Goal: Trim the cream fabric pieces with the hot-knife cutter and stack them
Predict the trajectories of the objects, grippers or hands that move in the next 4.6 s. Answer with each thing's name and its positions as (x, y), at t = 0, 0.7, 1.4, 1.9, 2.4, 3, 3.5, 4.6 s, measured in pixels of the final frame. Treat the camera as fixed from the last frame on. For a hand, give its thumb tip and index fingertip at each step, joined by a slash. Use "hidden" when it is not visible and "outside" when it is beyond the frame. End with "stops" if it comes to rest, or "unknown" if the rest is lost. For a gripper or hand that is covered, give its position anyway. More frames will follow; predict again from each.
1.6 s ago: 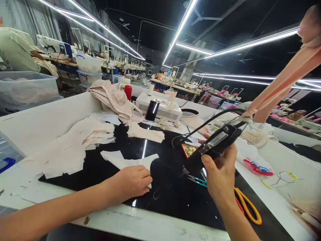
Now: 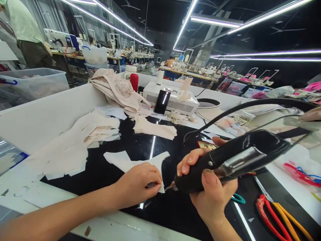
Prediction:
black hot-knife cutter: (231, 161) (236, 176) (227, 177) (222, 177) (220, 176) (221, 173) (220, 173) (251, 159)
curved cream fabric piece: (139, 165) (140, 167) (141, 168) (140, 167) (140, 168) (140, 168) (140, 168) (136, 193)
left hand: (158, 185)/(160, 191) (161, 190)/(160, 192) (157, 189)/(162, 196) (157, 192)/(160, 198) (157, 192)/(160, 198) (157, 193)/(161, 199) (157, 192)/(162, 199) (175, 198)/(175, 197)
right hand: (202, 164)/(212, 143) (200, 180)/(212, 153) (200, 180)/(212, 154) (201, 179)/(211, 152) (201, 177)/(211, 152) (200, 175)/(211, 150) (198, 173)/(209, 151) (218, 159)/(230, 145)

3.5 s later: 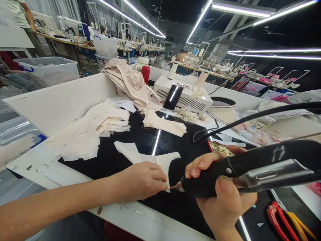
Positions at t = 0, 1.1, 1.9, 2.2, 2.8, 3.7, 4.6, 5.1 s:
black hot-knife cutter: (251, 171) (279, 162) (274, 163) (277, 163) (289, 172) (286, 174) (255, 159) (268, 164)
curved cream fabric piece: (148, 160) (143, 183) (142, 182) (141, 183) (143, 183) (147, 185) stops
left hand: (165, 185)/(169, 191) (182, 192)/(182, 191) (174, 190)/(177, 183) (174, 190)/(177, 182) (175, 189)/(179, 183) (162, 178)/(168, 182) (159, 175)/(166, 179) (157, 175)/(164, 180)
right hand: (219, 169)/(231, 149) (240, 158)/(254, 145) (236, 158)/(249, 147) (237, 157)/(252, 145) (249, 167)/(257, 155) (242, 169)/(256, 153) (221, 156)/(235, 142) (229, 156)/(244, 144)

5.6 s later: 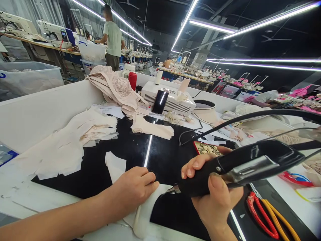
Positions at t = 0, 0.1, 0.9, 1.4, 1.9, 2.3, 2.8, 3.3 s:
black hot-knife cutter: (240, 168) (238, 168) (242, 169) (253, 180) (264, 195) (264, 201) (244, 174) (230, 165)
curved cream fabric piece: (136, 196) (136, 196) (136, 196) (138, 191) (141, 181) (142, 183) (144, 181) (145, 180)
left hand: (148, 182)/(156, 185) (148, 182)/(156, 185) (148, 181)/(156, 184) (136, 195)/(149, 198) (136, 189)/(149, 193) (161, 226)/(161, 197) outside/(163, 199) (160, 240)/(162, 200)
right hand: (210, 168)/(220, 149) (207, 167)/(218, 148) (209, 166)/(221, 152) (212, 176)/(224, 160) (216, 188)/(230, 169) (219, 197)/(232, 175) (209, 170)/(222, 156) (198, 162)/(212, 149)

